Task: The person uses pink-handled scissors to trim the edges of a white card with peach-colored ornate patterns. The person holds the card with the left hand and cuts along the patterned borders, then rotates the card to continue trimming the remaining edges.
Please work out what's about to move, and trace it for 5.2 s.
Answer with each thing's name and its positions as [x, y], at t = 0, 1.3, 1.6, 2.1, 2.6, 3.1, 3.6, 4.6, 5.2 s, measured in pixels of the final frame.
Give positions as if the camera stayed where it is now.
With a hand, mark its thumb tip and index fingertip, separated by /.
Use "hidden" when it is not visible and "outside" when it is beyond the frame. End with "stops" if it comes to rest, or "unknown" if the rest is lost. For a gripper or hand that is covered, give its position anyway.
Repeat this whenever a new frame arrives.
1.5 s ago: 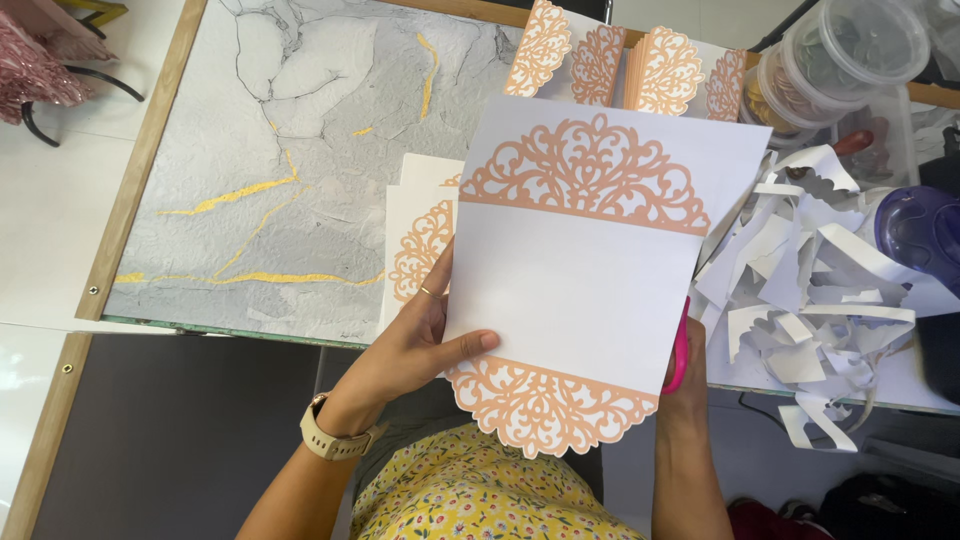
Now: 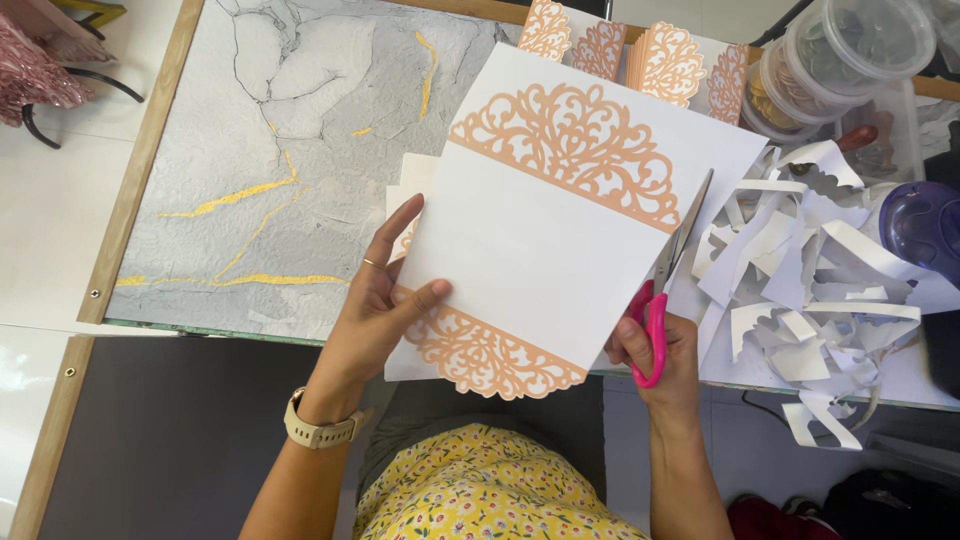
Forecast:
white card with peach ornate patterns: [543, 240] [520, 232] [543, 229] [513, 272] [501, 276] [497, 273] [498, 274] [497, 276] [518, 299]
pink-handled scissors: [660, 291] [663, 302] [648, 301] [637, 309] [630, 310] [630, 313] [631, 312] [631, 312] [641, 322]
left hand: [444, 291]/[409, 209] [414, 257]/[402, 168] [454, 279]/[405, 211] [459, 294]/[417, 237] [450, 286]/[419, 264] [446, 286]/[410, 266] [448, 287]/[413, 266] [446, 288]/[414, 266] [459, 304]/[431, 274]
right hand: [620, 319]/[616, 346] [638, 348]/[625, 357] [605, 331]/[582, 332] [603, 369]/[598, 359] [610, 366]/[604, 366] [601, 375]/[599, 366] [595, 375]/[606, 372] [594, 380]/[599, 366] [591, 361]/[591, 356]

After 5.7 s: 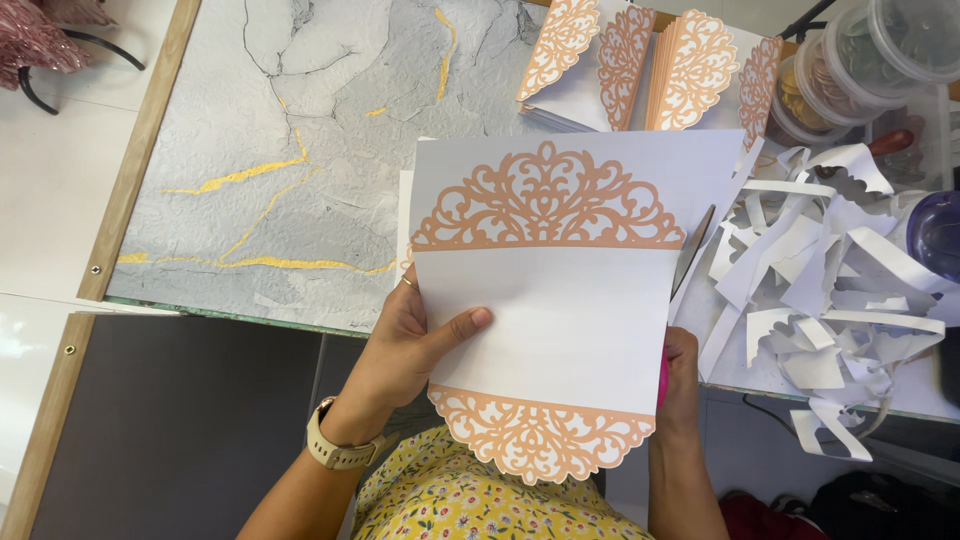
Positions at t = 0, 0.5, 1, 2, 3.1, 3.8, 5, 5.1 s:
white card with peach ornate patterns: [546, 307] [551, 309] [570, 321] [527, 275] [528, 270] [548, 288] [516, 260] [526, 263]
pink-handled scissors: [675, 293] [684, 285] [717, 264] [664, 308] [674, 309] [690, 315] [677, 334] [686, 326]
left hand: [493, 305]/[468, 272] [497, 306]/[473, 273] [517, 316]/[496, 282] [472, 250]/[465, 201] [479, 251]/[473, 201] [504, 254]/[506, 205] [464, 214]/[498, 152] [473, 223]/[497, 164]
right hand: [628, 352]/[619, 361] [635, 347]/[625, 363] [631, 351]/[626, 368] [623, 351]/[618, 360] [634, 354]/[630, 366] [655, 372]/[626, 348] [671, 395]/[672, 391] [670, 387]/[644, 374]

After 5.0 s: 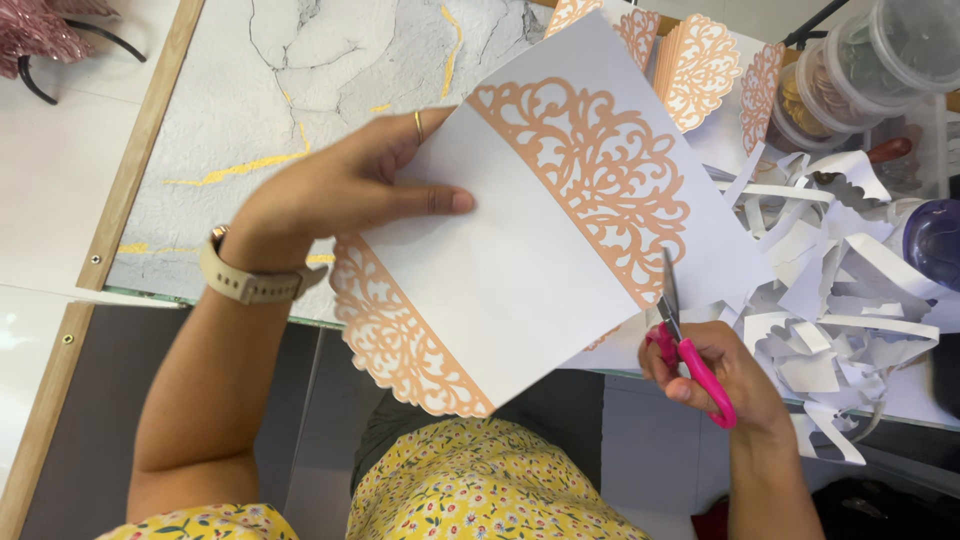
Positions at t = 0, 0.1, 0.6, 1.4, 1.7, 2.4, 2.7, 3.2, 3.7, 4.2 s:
white card with peach ornate patterns: [518, 252] [528, 255] [556, 277] [544, 263] [521, 253] [522, 259] [506, 254] [504, 252] [547, 290] [557, 294]
pink-handled scissors: [675, 330] [685, 323] [690, 297] [681, 302] [667, 312] [676, 318] [670, 322] [672, 331] [701, 312] [699, 318]
left hand: [467, 204]/[502, 144] [476, 213]/[501, 157] [516, 237]/[516, 195] [502, 229]/[507, 171] [482, 214]/[501, 149] [491, 223]/[517, 157] [470, 205]/[511, 151] [477, 201]/[525, 156] [513, 241]/[524, 189] [520, 240]/[530, 188]
right hand: [668, 390]/[669, 387] [668, 382]/[642, 370] [657, 346]/[618, 312] [638, 343]/[629, 365] [631, 355]/[637, 381] [638, 368]/[627, 364] [645, 372]/[665, 386] [658, 387]/[679, 393] [663, 361]/[631, 355] [657, 347]/[645, 340]

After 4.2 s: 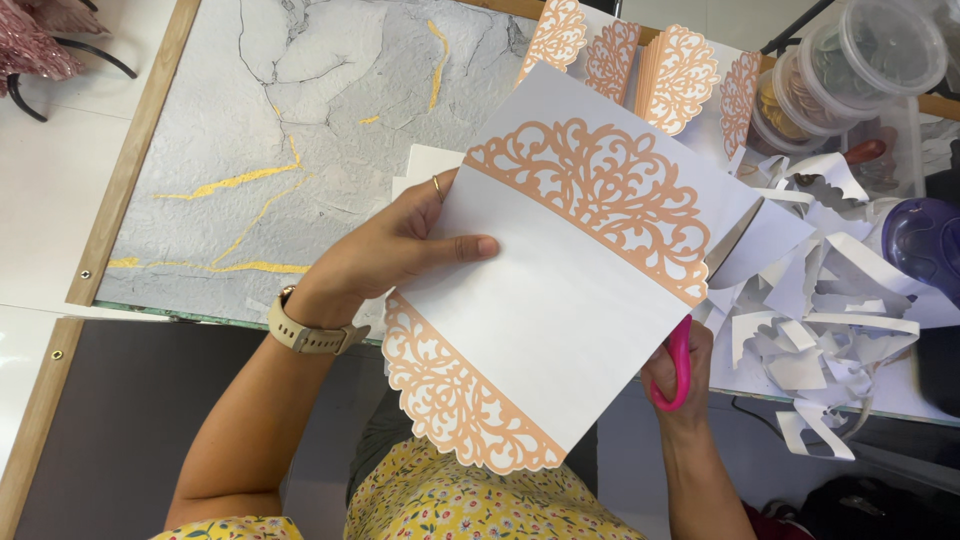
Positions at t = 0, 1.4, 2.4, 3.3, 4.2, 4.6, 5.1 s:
white card with peach ornate patterns: [546, 297] [570, 311] [496, 274] [483, 276] [475, 274] [524, 300] [595, 330]
pink-handled scissors: [687, 318] [702, 332] [662, 318] [658, 318] [655, 331] [685, 310] [756, 240]
left hand: [508, 244]/[517, 193] [532, 267]/[542, 211] [469, 231]/[496, 161] [472, 233]/[513, 160] [464, 226]/[515, 178] [503, 251]/[530, 192] [555, 286]/[560, 238]
right hand: [647, 348]/[635, 341] [654, 355]/[636, 337] [637, 359]/[655, 390] [639, 367]/[644, 380] [650, 381]/[680, 391] [656, 368]/[630, 356] [654, 351]/[630, 345]

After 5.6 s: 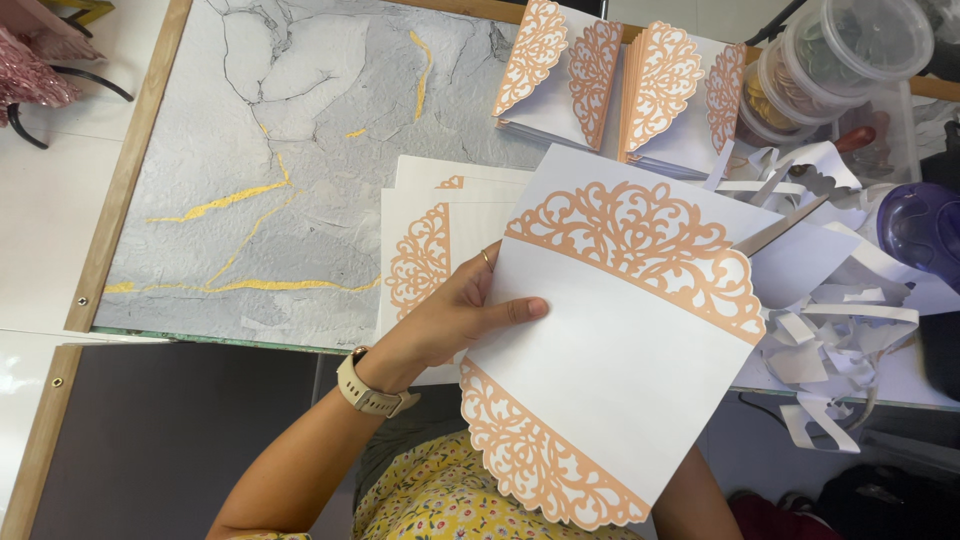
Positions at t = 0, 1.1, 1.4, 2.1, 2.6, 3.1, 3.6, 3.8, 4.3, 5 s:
white card with peach ornate patterns: [603, 348] [560, 308] [513, 292] [470, 283] [478, 288] [470, 287] [467, 289] [491, 301] [571, 329] [536, 326]
pink-handled scissors: [762, 240] [706, 322] [677, 318] [656, 340] [661, 341] [657, 336] [655, 337] [666, 334] [738, 239] [692, 309]
left hand: [558, 304]/[556, 264] [525, 262]/[536, 201] [492, 248]/[519, 183] [460, 235]/[507, 194] [463, 239]/[505, 200] [462, 237]/[507, 185] [458, 238]/[506, 194] [473, 244]/[504, 204] [537, 282]/[545, 208] [508, 276]/[521, 207]
right hand: [623, 363]/[611, 361] [647, 349]/[633, 360] [642, 361]/[639, 379] [648, 389]/[683, 395] [654, 398]/[651, 390] [642, 389]/[672, 396] [648, 391]/[678, 395] [655, 386]/[657, 385] [649, 348]/[628, 316] [617, 341]/[607, 328]

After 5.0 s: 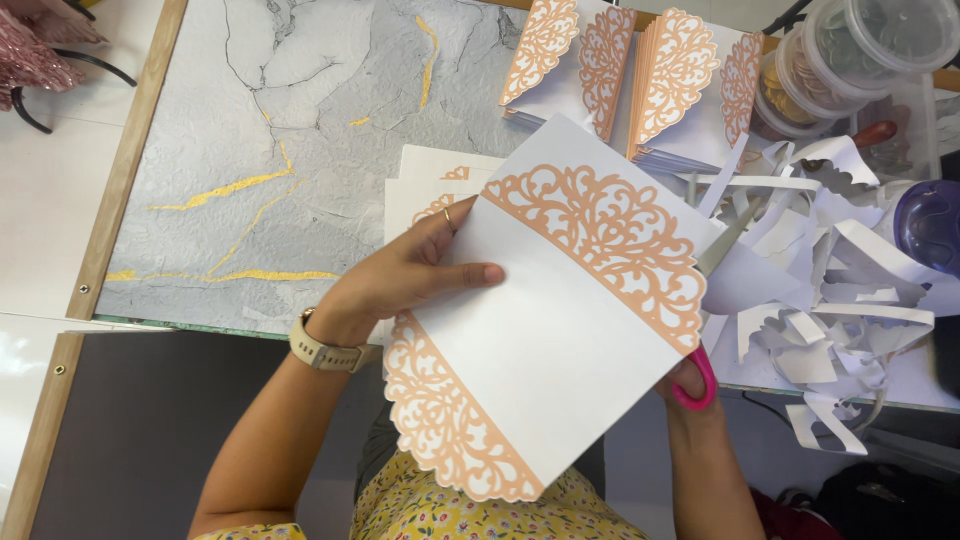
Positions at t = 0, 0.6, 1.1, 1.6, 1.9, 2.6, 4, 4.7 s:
white card with peach ornate patterns: [543, 326] [569, 343] [589, 344] [546, 308] [524, 300] [524, 214] [497, 193] [473, 136]
pink-handled scissors: [701, 307] [748, 253] [765, 248] [703, 306] [690, 313] [634, 254] [673, 276] [652, 292]
left hand: [516, 274]/[530, 203] [527, 288]/[538, 215] [553, 295]/[556, 216] [497, 265]/[527, 196] [496, 261]/[523, 194] [560, 281]/[569, 245] [562, 262]/[573, 307] [518, 249]/[515, 254]
right hand: [623, 339]/[613, 325] [629, 348]/[622, 341] [639, 331]/[631, 328] [646, 342]/[639, 347] [647, 357]/[653, 371] [599, 276]/[604, 315] [644, 317]/[614, 328] [618, 343]/[608, 356]

